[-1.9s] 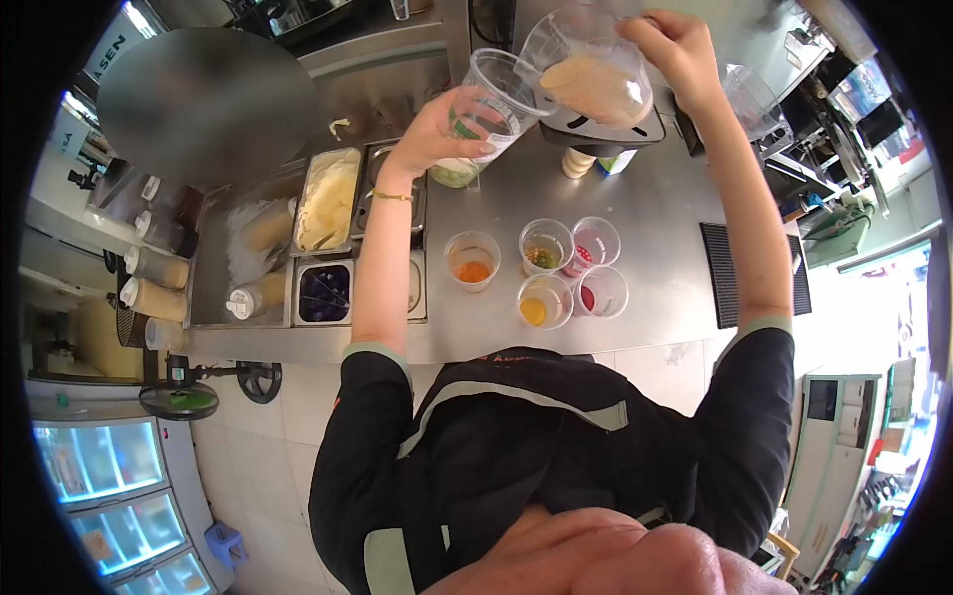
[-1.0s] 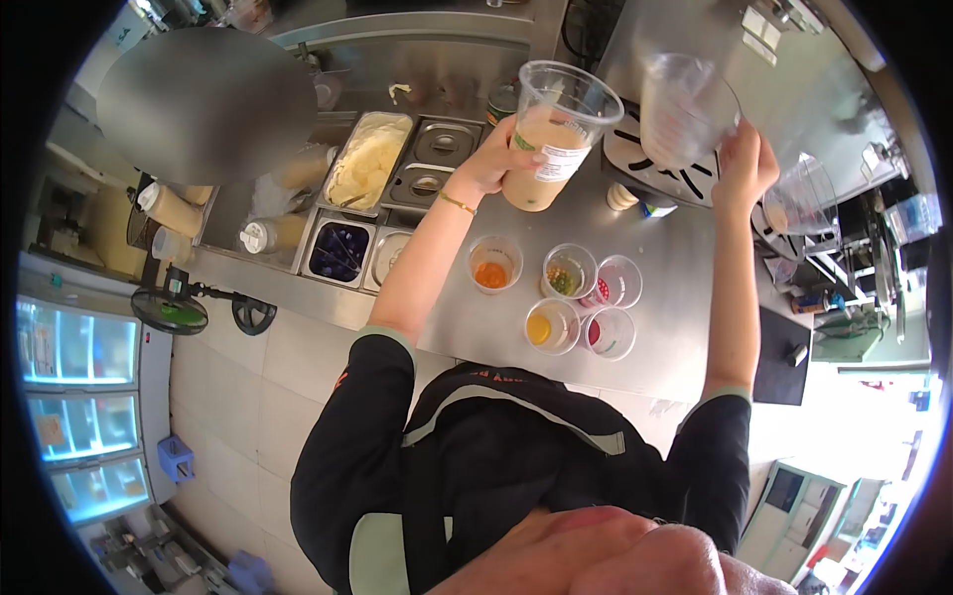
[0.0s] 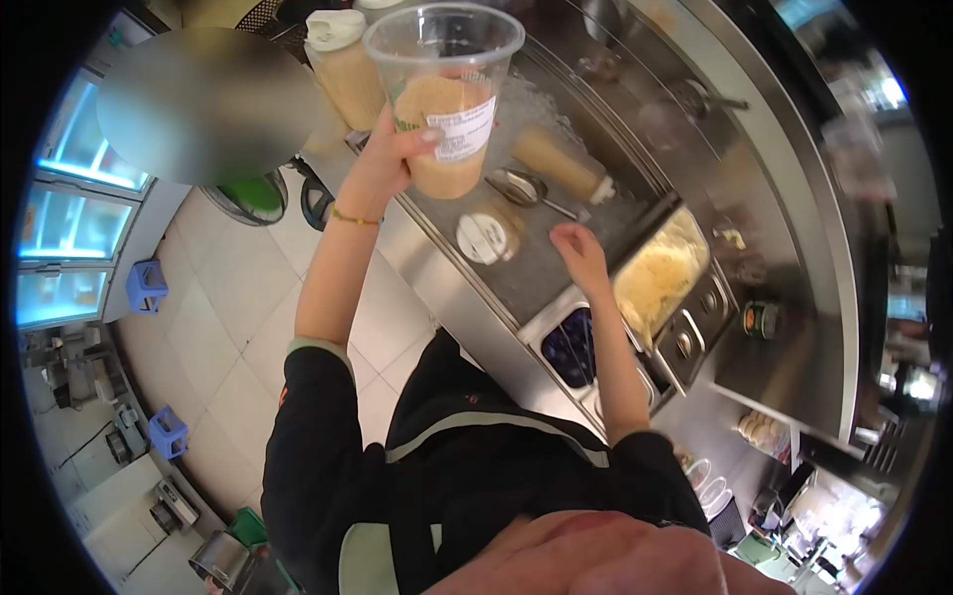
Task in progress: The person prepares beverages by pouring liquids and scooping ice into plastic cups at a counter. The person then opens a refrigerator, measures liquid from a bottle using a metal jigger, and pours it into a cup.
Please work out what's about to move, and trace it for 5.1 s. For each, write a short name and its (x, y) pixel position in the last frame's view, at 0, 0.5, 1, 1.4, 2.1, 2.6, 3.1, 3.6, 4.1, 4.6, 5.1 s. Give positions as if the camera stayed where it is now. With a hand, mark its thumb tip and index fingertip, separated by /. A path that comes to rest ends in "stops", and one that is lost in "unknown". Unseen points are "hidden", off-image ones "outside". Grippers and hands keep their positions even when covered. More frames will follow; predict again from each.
clear plastic cup for milk tea: (445, 104) (408, 72) (452, 71) (473, 81) (499, 125) (488, 55) (481, 106) (478, 111) (617, 135) outside (813, 583)
metal ice scoop: (521, 187) (506, 158) (523, 143) (538, 130) (574, 93) (505, 176) (546, 125) (558, 154) (469, 140) hidden hidden
left hand: (438, 134)/(462, 77) (390, 81)/(417, 68) (438, 65)/(456, 69) (475, 108)/(469, 81) (496, 148)/(494, 119) (481, 63)/(495, 46) (488, 127)/(476, 93) (491, 129)/(475, 102) (605, 190)/(589, 72) (643, 435)/(694, 351) (664, 519)/(698, 468)
right hand: (557, 236)/(559, 233) (548, 194)/(560, 192) (507, 184)/(510, 184) (581, 170)/(585, 168) (624, 126)/(640, 140) (521, 184)/(525, 195) (593, 143)/(597, 156) (580, 155)/(597, 175) (564, 151)/(640, 107) outside (817, 591)/(816, 593)

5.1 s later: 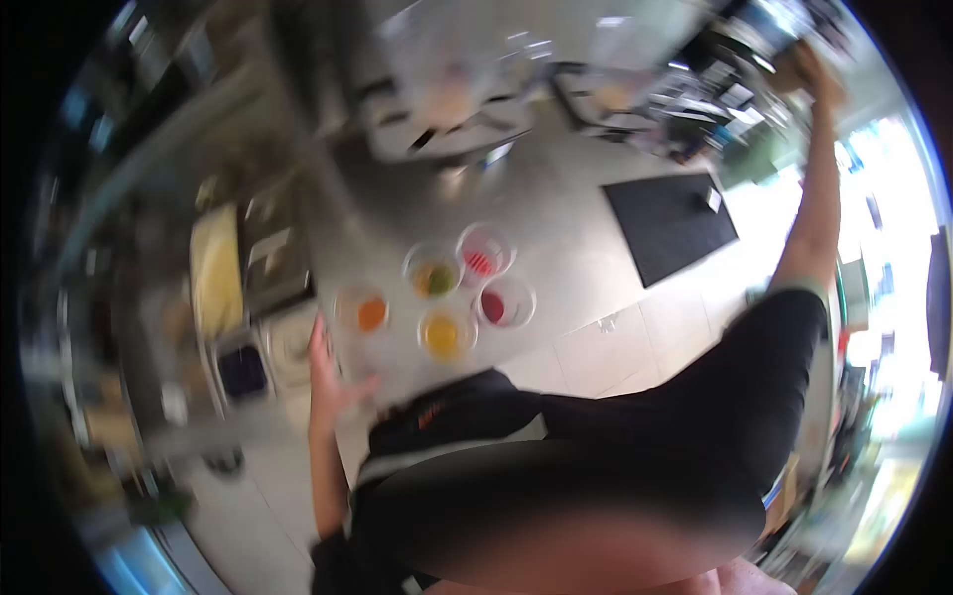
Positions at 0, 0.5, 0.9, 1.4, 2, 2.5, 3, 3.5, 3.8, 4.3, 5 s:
clear plastic cup for milk tea: (789, 70) (769, 67) (769, 68) (744, 96) hidden hidden hidden hidden hidden hidden hidden
plastic cup with orange syrup: (365, 311) (362, 295) (338, 264) (337, 253) stops
plastic cup with yellow syrup: (444, 335) (444, 335) (444, 335) (444, 335) (357, 360) (364, 332) stops
plastic cup with green and orange toppings: (432, 272) (432, 272) (432, 272) (432, 272) (432, 272) (432, 272) (432, 302) (406, 318) (396, 341) (429, 356) (354, 385)
left hand: (381, 383)/(322, 317) (381, 305)/(335, 277) (348, 271)/(308, 242) (438, 368)/(374, 319) (393, 380)/(388, 357) (388, 364)/(353, 329) (389, 408)/(329, 384) (464, 386)/(401, 317) (442, 404)/(340, 327) (192, 426)/(172, 402) unknown
right hand: (809, 63)/(816, 67) (787, 31)/(791, 45) (768, 37)/(782, 43) (755, 82)/(778, 74) (501, 321)/(559, 262) (462, 325)/(466, 299) (435, 296)/(441, 295) (379, 309)/(388, 300) (414, 359)/(420, 347) (434, 378)/(436, 378) (43, 272)/(49, 273)

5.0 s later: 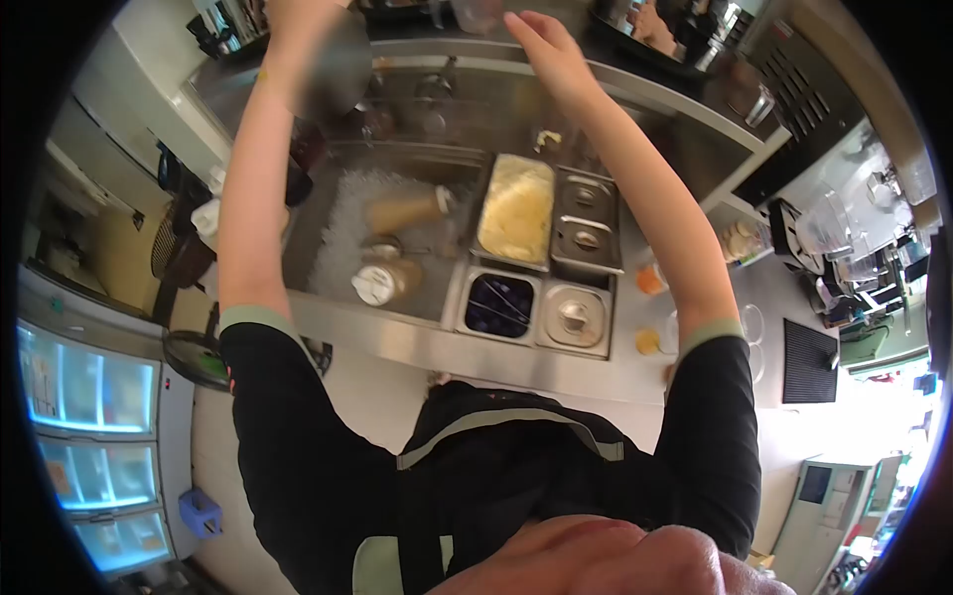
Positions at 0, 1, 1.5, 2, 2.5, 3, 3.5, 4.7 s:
plastic cup with green and orange toppings: (672, 375) (672, 375) (672, 375) (672, 375) (672, 375) (672, 375) (672, 375) (706, 373)
small clear measuring cup: (478, 13) (482, 4) (352, 35) (360, 28) (363, 34) (359, 36) hidden (767, 480)
right hand: (514, 27)/(507, 37) outside/(500, 0) (376, 4)/(370, 41) (395, 1)/(389, 25) (398, 7)/(399, 30) (392, 9)/(391, 32) unknown

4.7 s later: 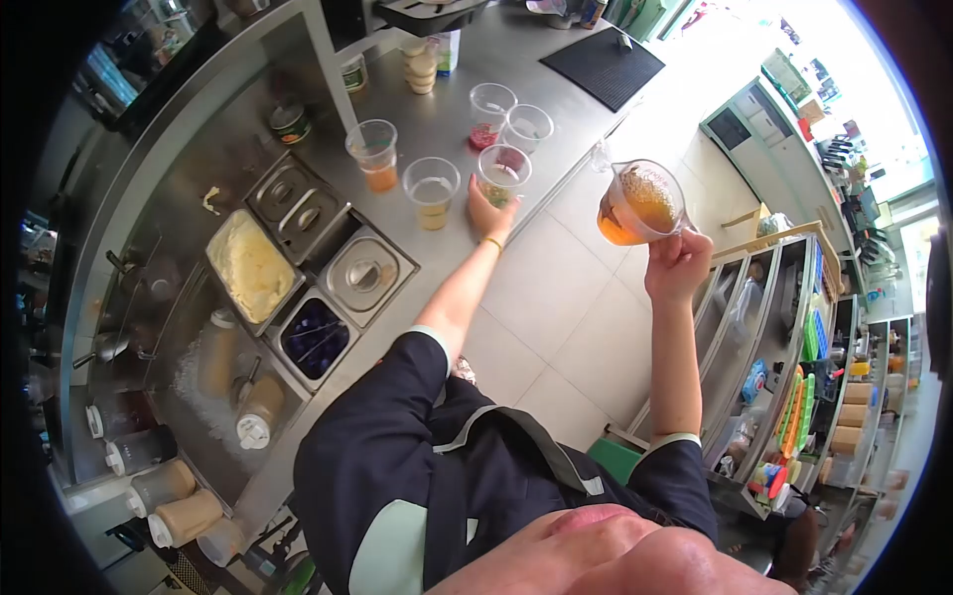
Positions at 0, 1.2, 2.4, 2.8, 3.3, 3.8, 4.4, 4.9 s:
metal ice scoop: (233, 401) (233, 401) (236, 398) hidden hidden hidden (204, 406) (168, 405)
plastic cup with green and orange toppings: (502, 177) (127, 421) (145, 460) (180, 462) (205, 469) (193, 471) (192, 463) (195, 454)
small clear measuring cup: (640, 202) (85, 214) hidden hidden hidden hidden hidden hidden
left hand: (521, 201)/(478, 178) (163, 400)/(143, 388) (156, 455)/(151, 449) (190, 462)/(174, 461) (209, 465)/(198, 466) (203, 462)/(186, 470) (211, 451)/(189, 454) (215, 447)/(195, 449)
right hand: (684, 227)/(679, 258) (79, 184)/(86, 189) (245, 395)/(246, 377) (242, 374)/(236, 365) (246, 405)/(243, 403) (246, 419)/(248, 419) (193, 379)/(196, 374) (155, 380)/(160, 372)

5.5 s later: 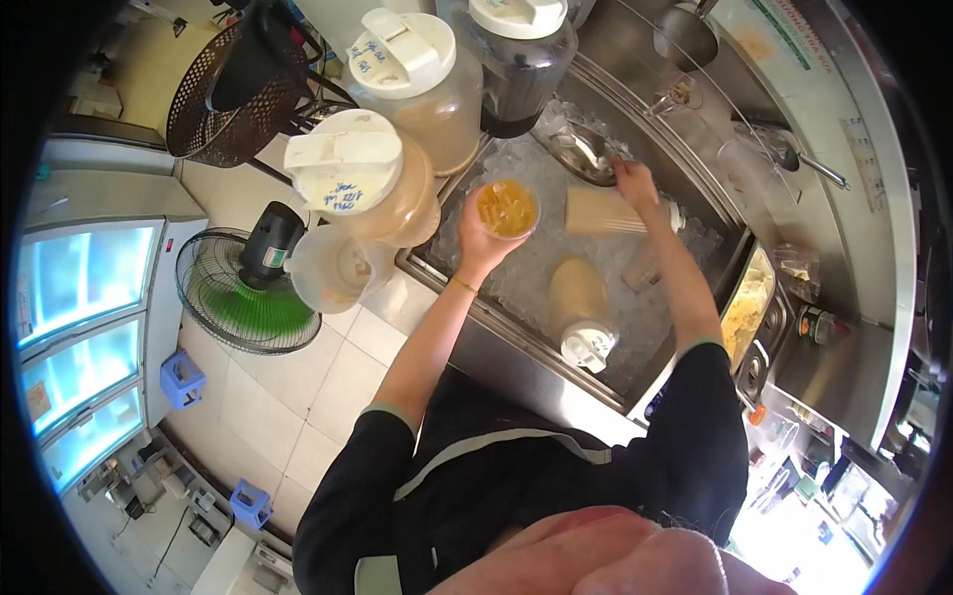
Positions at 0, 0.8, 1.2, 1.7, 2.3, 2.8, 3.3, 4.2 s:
metal ice scoop: (582, 153) (535, 235) stops
plastic cup with green and orange toppings: (506, 210) (624, 270) (718, 570) (732, 594) (827, 563) (852, 522) (842, 512) hidden
plastic cup with red syrup and pearls: hidden (769, 468) (769, 468) (769, 468) (769, 468) (769, 468) (775, 465) outside
left hand: (529, 230)/(494, 188) (635, 301)/(622, 235) (701, 573)/(739, 553) (707, 546)/(735, 516) (738, 496)/(743, 477) (729, 496)/(735, 488) (778, 479)/(781, 463) outside
right hand: (614, 159)/(618, 176) (662, 317)/(695, 249) (697, 586)/(740, 565) outside/(741, 592) (836, 563)/(837, 562) (857, 524)/(859, 524) (850, 516)/(854, 511) outside

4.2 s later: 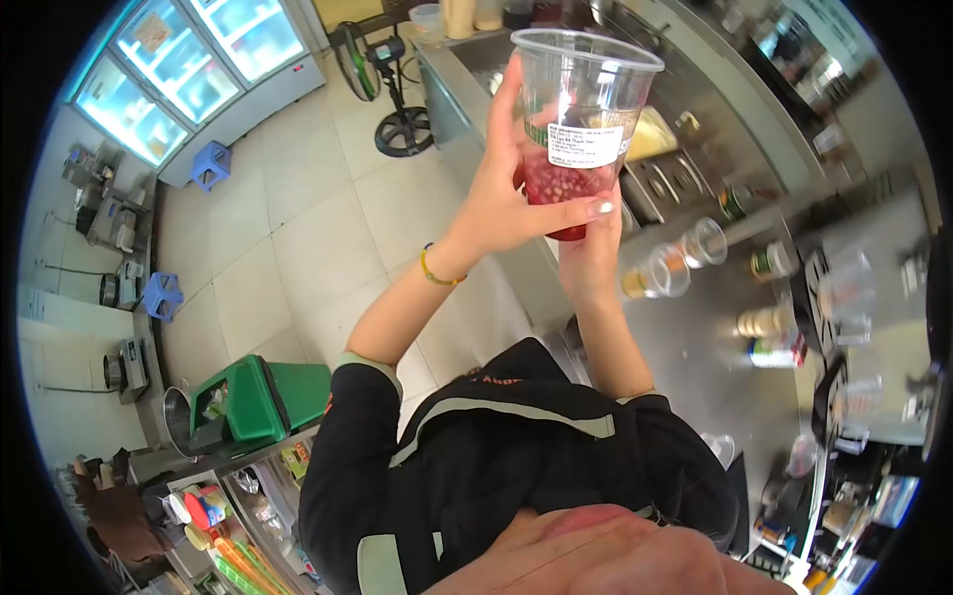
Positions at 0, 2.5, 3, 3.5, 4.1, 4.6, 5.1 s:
plastic cup with red syrup and pearls: (575, 137) (449, 44) stops

